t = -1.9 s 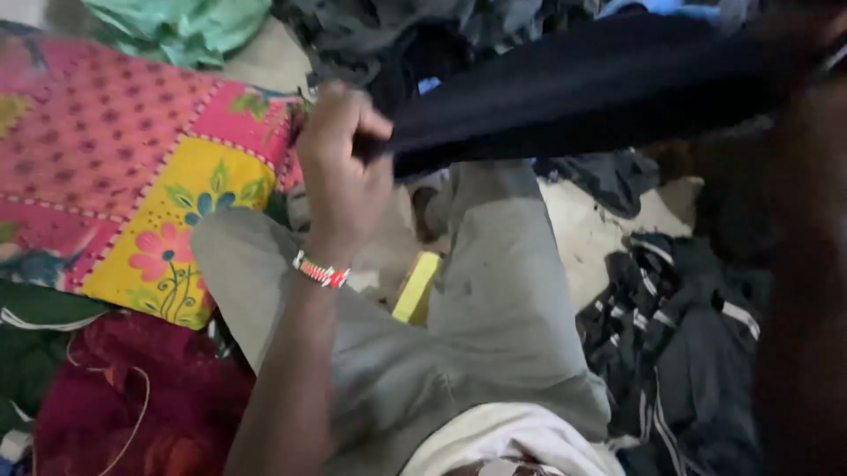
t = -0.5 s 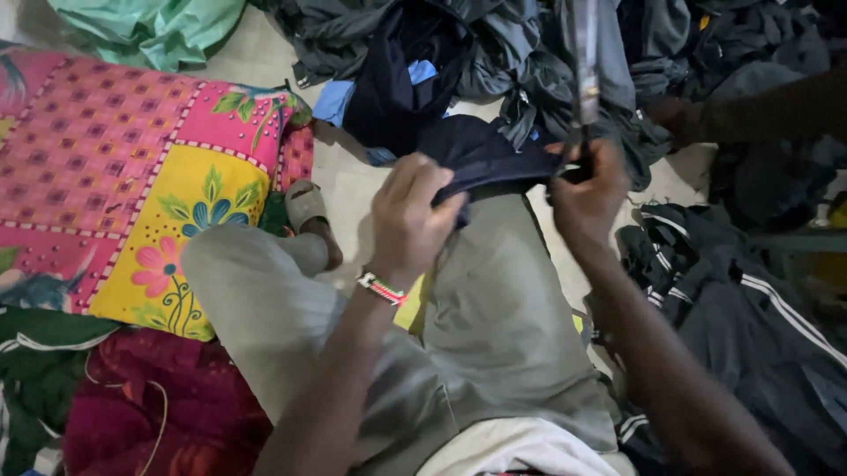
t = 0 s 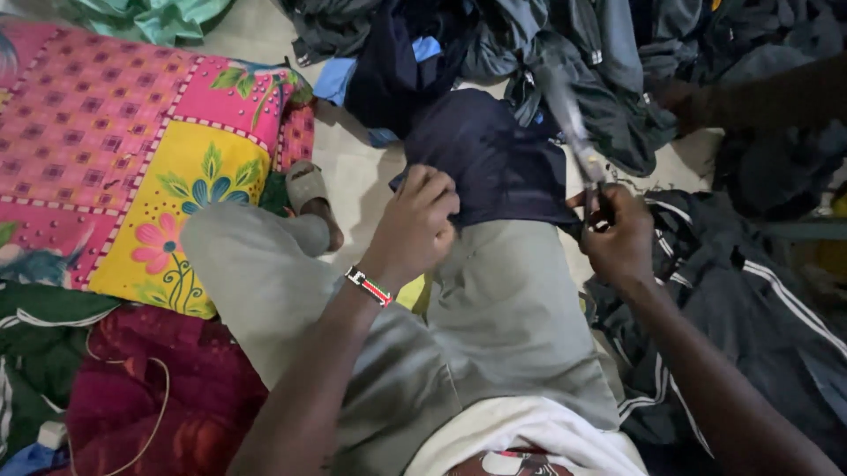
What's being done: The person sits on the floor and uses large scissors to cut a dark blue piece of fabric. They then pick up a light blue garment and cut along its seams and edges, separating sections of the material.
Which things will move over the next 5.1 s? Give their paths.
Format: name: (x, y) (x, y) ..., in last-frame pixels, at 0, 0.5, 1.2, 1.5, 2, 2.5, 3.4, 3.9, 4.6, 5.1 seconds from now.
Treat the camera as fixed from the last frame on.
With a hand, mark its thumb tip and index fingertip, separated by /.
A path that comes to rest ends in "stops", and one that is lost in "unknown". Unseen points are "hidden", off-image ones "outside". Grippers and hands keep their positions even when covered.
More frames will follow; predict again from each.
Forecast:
large metal scissors: (582, 156) (587, 164) (567, 129) (563, 129) (585, 187) (615, 229) (613, 236) (614, 239) (588, 216) (588, 214)
dark blue fabric garment: (487, 161) (494, 149) (473, 131) (459, 139) (470, 141) (489, 136) (495, 133) (487, 130) stops
left hand: (437, 214)/(447, 214) (496, 208)/(501, 162) (524, 143)/(513, 165) (548, 142)/(532, 156) (533, 170)/(528, 160) (548, 166)/(528, 170) (547, 178)/(529, 179) (539, 171)/(522, 172) (546, 182)/(540, 188) (546, 184)/(529, 177)
right hand: (582, 211)/(596, 209) (570, 227)/(595, 218) (541, 216)/(565, 203) (536, 212)/(563, 199) (586, 245)/(610, 234) (629, 292)/(650, 281) (619, 291)/(652, 287) (627, 297)/(648, 289) (595, 282)/(627, 270) (596, 281)/(642, 270)

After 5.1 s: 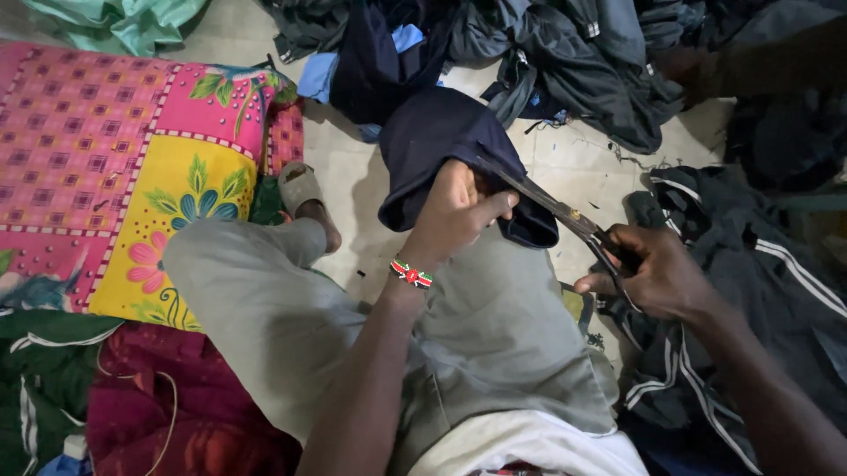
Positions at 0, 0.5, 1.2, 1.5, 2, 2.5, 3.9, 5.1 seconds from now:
large metal scissors: (569, 217) (578, 225) (560, 212) (553, 211) (550, 215) (546, 211) (537, 209) (536, 213)
dark blue fabric garment: (450, 145) (450, 144) (439, 141) (439, 138) (431, 148) (426, 148) stops
left hand: (516, 195)/(499, 187) (517, 197)/(497, 203) (488, 177)/(481, 192) (489, 190)/(480, 195) (491, 193)/(485, 203) (488, 196)/(471, 212) (474, 198)/(422, 200) (447, 182)/(444, 168)
right hand: (579, 289)/(627, 275) (591, 297)/(622, 285) (574, 283)/(608, 270) (567, 285)/(607, 263) (564, 289)/(604, 267) (567, 277)/(575, 272) (557, 281)/(570, 265) (555, 287)/(588, 263)

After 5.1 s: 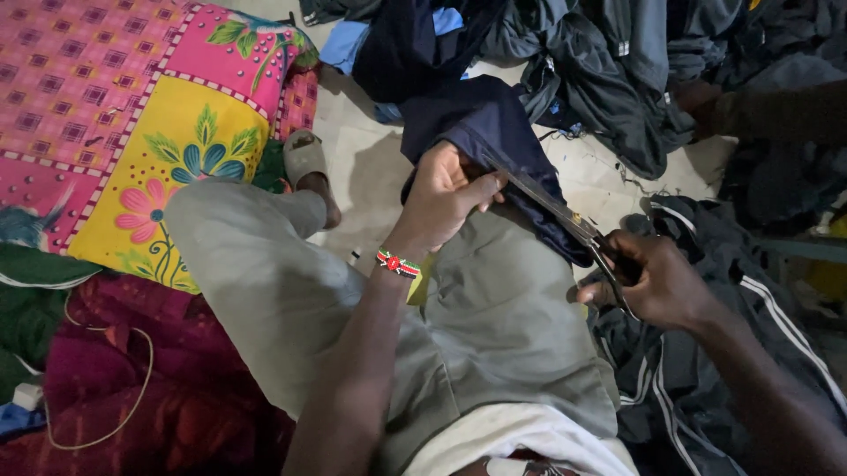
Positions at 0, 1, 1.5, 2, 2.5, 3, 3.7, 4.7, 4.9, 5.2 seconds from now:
large metal scissors: (572, 221) (563, 213) (563, 207) (569, 214) (557, 204) (563, 205) stops
left hand: (501, 176)/(499, 161) (517, 188)/(476, 203) (517, 194)/(466, 190) (497, 169)/(488, 159) (505, 186)/(473, 181) (508, 191)/(473, 197) (490, 176)/(453, 188) (494, 185)/(482, 173) (497, 188)/(486, 181) (503, 191)/(446, 190)
right hand: (580, 296)/(617, 278) (572, 292)/(591, 273) (572, 284)/(603, 268) (573, 293)/(594, 277) (567, 291)/(613, 262) (571, 283)/(607, 266) (572, 288)/(607, 265) (566, 290)/(608, 264) (567, 294)/(615, 268) (571, 288)/(608, 266)

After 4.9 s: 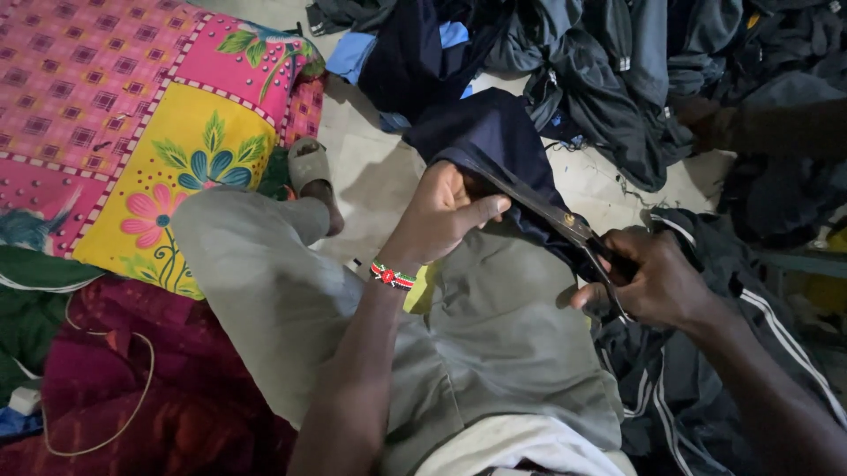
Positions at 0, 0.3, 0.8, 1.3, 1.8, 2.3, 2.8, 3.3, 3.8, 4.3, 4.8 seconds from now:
left hand: (509, 199)/(497, 193) (514, 203)/(458, 200) (513, 206)/(472, 209) (516, 210)/(464, 213) (490, 172)/(479, 179) (494, 192)/(483, 177) (507, 194)/(477, 198) (507, 201)/(503, 189) (487, 178)/(479, 171) (496, 190)/(488, 197) (503, 202)/(480, 214)
right hand: (575, 305)/(622, 279) (578, 298)/(615, 278) (577, 301)/(625, 273) (575, 301)/(624, 277) (570, 298)/(615, 282) (581, 275)/(614, 274) (571, 295)/(595, 280) (566, 289)/(611, 274) (569, 300)/(613, 274) (573, 295)/(610, 273) (565, 300)/(605, 277)

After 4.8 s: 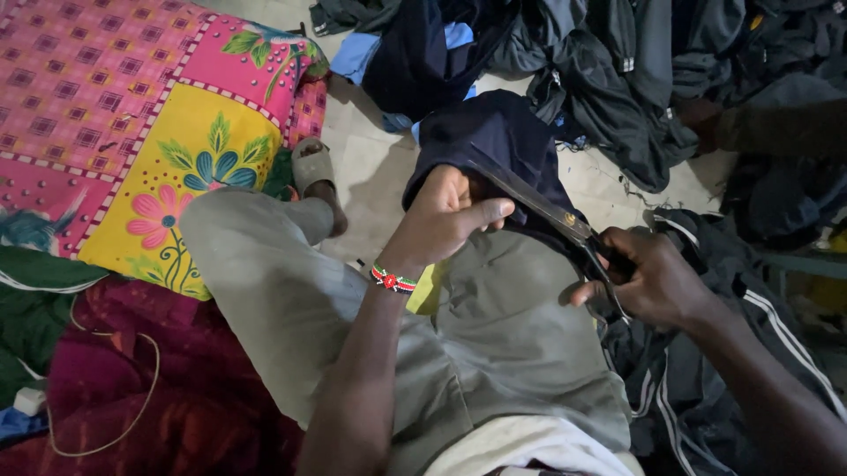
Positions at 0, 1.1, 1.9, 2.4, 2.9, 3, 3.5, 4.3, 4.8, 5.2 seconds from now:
left hand: (514, 204)/(491, 216) (517, 214)/(510, 216) (504, 183)/(494, 186) (505, 197)/(505, 199) (514, 202)/(512, 199) (514, 201)/(512, 198) (523, 207)/(502, 229) (508, 199)/(501, 160) (518, 204)/(511, 154) (494, 170)/(477, 180)
right hand: (573, 302)/(613, 279) (570, 300)/(619, 269) (577, 296)/(619, 276) (590, 290)/(635, 280) (578, 299)/(625, 271) (580, 299)/(624, 273) (585, 298)/(623, 270) (580, 287)/(624, 275) (571, 295)/(618, 271) (567, 291)/(614, 275)

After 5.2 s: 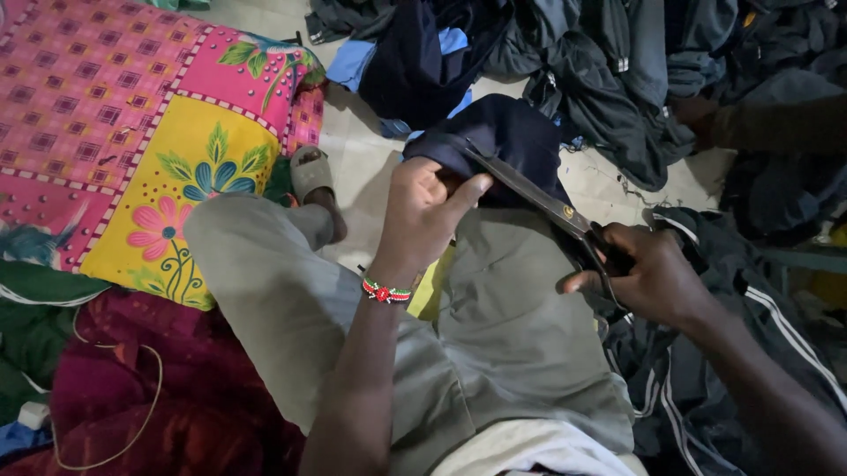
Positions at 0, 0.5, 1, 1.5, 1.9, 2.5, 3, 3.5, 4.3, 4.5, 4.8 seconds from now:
large metal scissors: (562, 214) (555, 217) (554, 217) (548, 215) (557, 226) (549, 219) (547, 215) (560, 199) (590, 105) (729, 95) outside
dark blue fabric garment: (495, 145) (492, 149) (490, 146) (491, 148) (493, 148) (496, 149) (494, 148) (504, 147) (506, 142) (546, 150) (614, 166)
left hand: (490, 175)/(474, 186) (494, 198)/(477, 142) (497, 204)/(484, 148) (504, 211)/(436, 210) (476, 184)/(481, 184) (496, 201)/(482, 161) (506, 209)/(454, 214) (508, 197)/(491, 156) (490, 170)/(465, 171) (462, 162)/(458, 146) (443, 158)/(451, 111)
right hand: (567, 293)/(614, 276) (564, 301)/(607, 265) (566, 296)/(598, 275) (559, 297)/(608, 270) (566, 300)/(615, 277) (557, 304)/(607, 274) (555, 302)/(603, 271) (570, 273)/(602, 261) (556, 159)/(586, 163) (666, 123)/(671, 127) (781, 137)/(816, 150)

